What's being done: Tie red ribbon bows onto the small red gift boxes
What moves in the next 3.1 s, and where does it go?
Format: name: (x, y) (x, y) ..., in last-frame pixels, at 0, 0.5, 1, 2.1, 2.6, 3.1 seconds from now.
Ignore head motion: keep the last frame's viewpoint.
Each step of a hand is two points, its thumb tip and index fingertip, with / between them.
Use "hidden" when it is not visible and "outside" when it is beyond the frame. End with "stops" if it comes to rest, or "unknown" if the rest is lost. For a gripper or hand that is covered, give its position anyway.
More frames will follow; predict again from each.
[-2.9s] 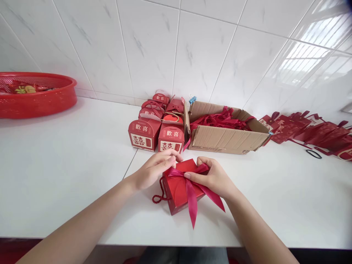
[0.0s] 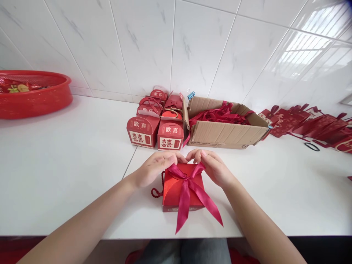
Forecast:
red gift box with ribbon bow: (183, 188) (178, 182) (168, 174) (195, 148) (200, 143) (203, 143)
left hand: (177, 156)/(171, 173) (169, 144)/(166, 162) (152, 134)/(158, 151) (169, 156)/(173, 144) (162, 148)/(163, 143) (164, 147)/(162, 143)
right hand: (200, 151)/(200, 167) (205, 206)/(185, 149) (176, 195)/(172, 152) (192, 167)/(205, 136) (197, 160)/(209, 134) (200, 159)/(211, 136)

